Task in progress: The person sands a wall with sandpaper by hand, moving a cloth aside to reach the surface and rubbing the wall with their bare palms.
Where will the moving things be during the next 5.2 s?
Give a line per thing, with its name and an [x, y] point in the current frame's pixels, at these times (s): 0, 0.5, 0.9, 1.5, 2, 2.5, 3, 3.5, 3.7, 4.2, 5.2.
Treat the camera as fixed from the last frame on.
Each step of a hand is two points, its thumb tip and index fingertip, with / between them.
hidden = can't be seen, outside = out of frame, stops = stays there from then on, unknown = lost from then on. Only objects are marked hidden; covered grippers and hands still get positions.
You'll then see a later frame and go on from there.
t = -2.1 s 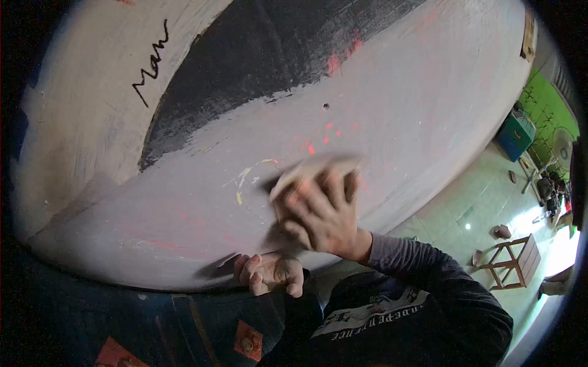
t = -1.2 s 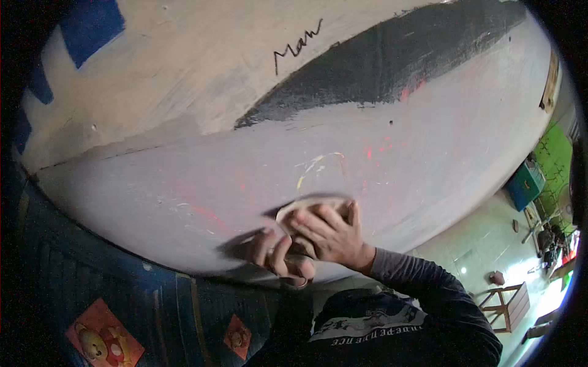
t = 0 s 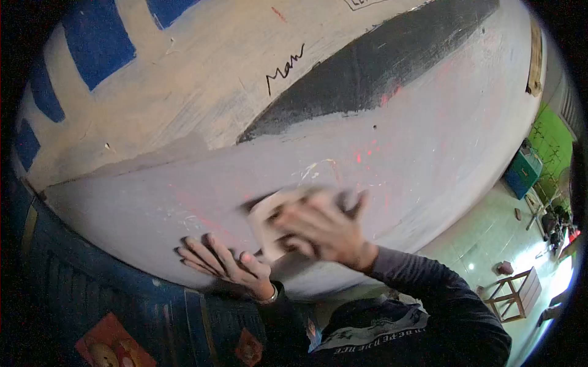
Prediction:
beige sandpaper sheet: [294, 221] [339, 189] [327, 202] [363, 175] [464, 111] [486, 82] [497, 97] [515, 81] [508, 95] [520, 104] [517, 104]
left hand: [247, 251]/[204, 227] [265, 258]/[205, 226] [353, 209]/[329, 183] [389, 182]/[362, 164] [474, 126]/[466, 107] [488, 101]/[475, 78] [499, 106]/[491, 83] [512, 89]/[503, 69] [509, 99]/[502, 82] [532, 112]/[521, 99] [522, 121]/[515, 108]
right hand: [298, 233]/[290, 201] [319, 219]/[320, 187] [357, 210]/[362, 178] [463, 157]/[472, 142] [479, 123]/[483, 104] [482, 131]/[483, 114] [485, 137]/[482, 122] [501, 131]/[498, 117] [504, 130]/[500, 115] [521, 114]/[521, 102] [515, 109]/[515, 95]

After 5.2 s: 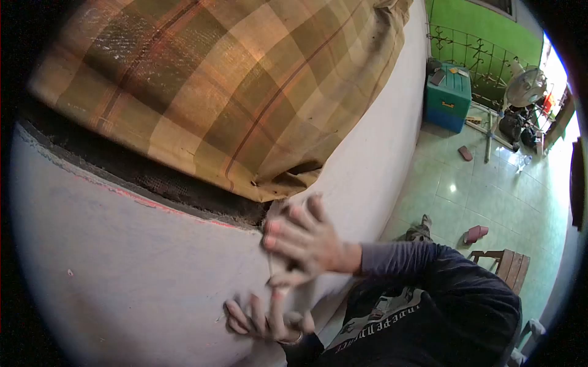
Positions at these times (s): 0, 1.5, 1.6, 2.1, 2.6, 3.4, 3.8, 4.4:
beige sandpaper sheet: [287, 242] [315, 206] [311, 225] [350, 153] [371, 101] [391, 73] [395, 67] [402, 48]
left hand: [301, 307]/[267, 290] [326, 300]/[304, 278] [326, 296]/[303, 273] [324, 288]/[299, 266] [367, 158]/[341, 144] [373, 118]/[349, 112] [370, 106]/[351, 110] [375, 98]/[355, 102]
right hand: [280, 271]/[272, 214] [304, 210]/[324, 161] [295, 237]/[311, 185] [325, 171]/[351, 120] [351, 103]/[364, 79] [377, 76]/[381, 55] [384, 69]/[387, 48] [398, 44]/[403, 32]

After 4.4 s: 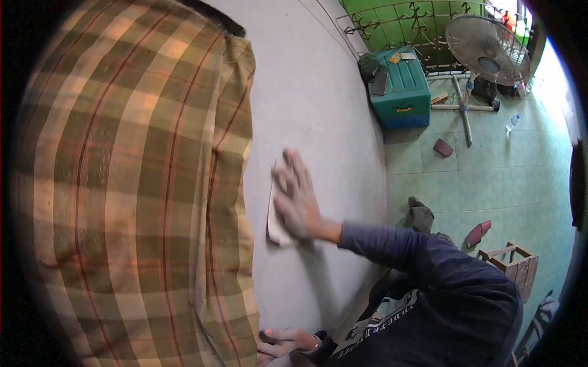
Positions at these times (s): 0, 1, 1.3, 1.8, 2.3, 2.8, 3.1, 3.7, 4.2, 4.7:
beige sandpaper sheet: [285, 206] [306, 187] [314, 137] [307, 165] [322, 134] [307, 180] [318, 177] [328, 176] [329, 168] [330, 160]
left hand: [267, 330]/[254, 333] [308, 217]/[276, 214] [309, 214]/[275, 216] [306, 201]/[272, 201] [310, 183]/[279, 174] [312, 187]/[282, 172] [313, 183]/[288, 169] [312, 180]/[295, 177] [320, 175]/[307, 170] [321, 194]/[306, 186]
right hand: [277, 199]/[279, 163] [296, 176]/[306, 144] [306, 135]/[319, 115] [297, 160]/[305, 131] [304, 144]/[316, 120] [303, 189]/[298, 156] [309, 194]/[307, 157] [319, 179]/[324, 150] unknown

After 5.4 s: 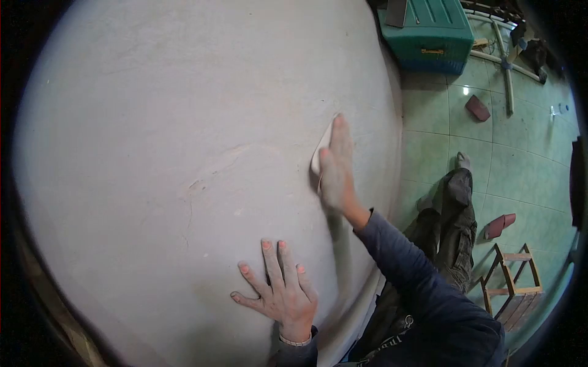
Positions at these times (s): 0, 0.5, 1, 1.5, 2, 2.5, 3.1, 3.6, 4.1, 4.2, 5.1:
beige sandpaper sheet: [329, 153] [323, 185] [316, 237] [324, 193] [337, 148] [327, 196] [350, 151] [325, 173] [359, 136] [339, 160] [353, 142]
left hand: [299, 265]/[278, 244] [313, 253]/[293, 237] [307, 259]/[286, 243] [308, 237]/[284, 221] [314, 218]/[288, 200] [300, 271]/[295, 236] [306, 203]/[308, 160] [309, 196]/[307, 162] [307, 193]/[306, 159] [309, 192]/[309, 158] [311, 209]/[303, 179]
right hand: [315, 166]/[335, 130] [313, 198]/[328, 165] [304, 240]/[313, 208] [314, 201]/[326, 166] [321, 163]/[342, 135] [312, 203]/[334, 163] [327, 173]/[345, 144] [315, 185]/[331, 149] [337, 149]/[349, 129] [330, 162]/[343, 138] [334, 160]/[344, 136]

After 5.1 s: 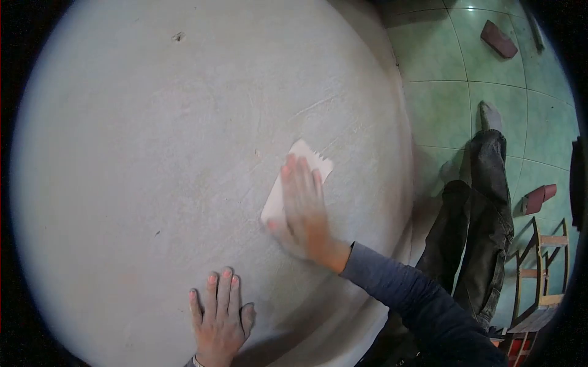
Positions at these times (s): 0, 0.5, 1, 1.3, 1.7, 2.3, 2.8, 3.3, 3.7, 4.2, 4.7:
beige sandpaper sheet: [295, 186] [278, 271] [316, 205] [303, 227] [307, 236] [304, 280] [316, 304] [317, 304] [287, 255] [293, 274] [293, 239]
left hand: [249, 304]/[230, 276] [240, 341]/[210, 321] [261, 343]/[231, 326] [264, 343]/[234, 324] [276, 348]/[246, 329] [279, 349]/[247, 329] [284, 354]/[256, 336] [293, 361]/[267, 343] [291, 360]/[265, 344] [292, 349]/[272, 332] [291, 332]/[280, 313]
right hand: [268, 232]/[276, 185] [271, 289]/[262, 246] [282, 236]/[302, 187] [275, 260]/[282, 207] [287, 277]/[298, 228] [285, 300]/[296, 267] [296, 313]/[300, 287] [299, 309]/[300, 284] [274, 291]/[273, 254] [280, 306]/[278, 273] [279, 271]/[276, 229]

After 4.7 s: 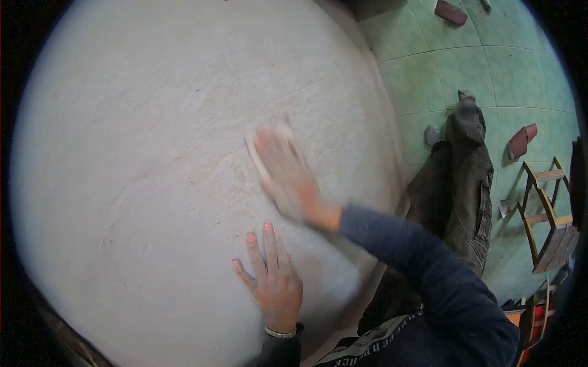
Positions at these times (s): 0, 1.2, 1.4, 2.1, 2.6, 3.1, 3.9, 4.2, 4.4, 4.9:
beige sandpaper sheet: [274, 160] [311, 231] [261, 138] [317, 236] [305, 200] [313, 144] [337, 188] [334, 223] [331, 233] [345, 199]
left hand: [286, 257]/[273, 231] [291, 266]/[279, 244] [291, 267]/[281, 247] [303, 274]/[293, 255] [305, 269]/[298, 250] [309, 267]/[303, 244] [327, 260]/[322, 237] [325, 257]/[320, 234] [318, 258]/[313, 236] [314, 257]/[311, 233]
right hand: [268, 190]/[262, 151] [297, 245]/[289, 212] [257, 179]/[249, 134] [305, 251]/[299, 223] [295, 219]/[291, 187] [303, 179]/[305, 141] [323, 207]/[324, 172] [319, 238]/[322, 211] [316, 245]/[316, 220] [328, 214]/[335, 180]

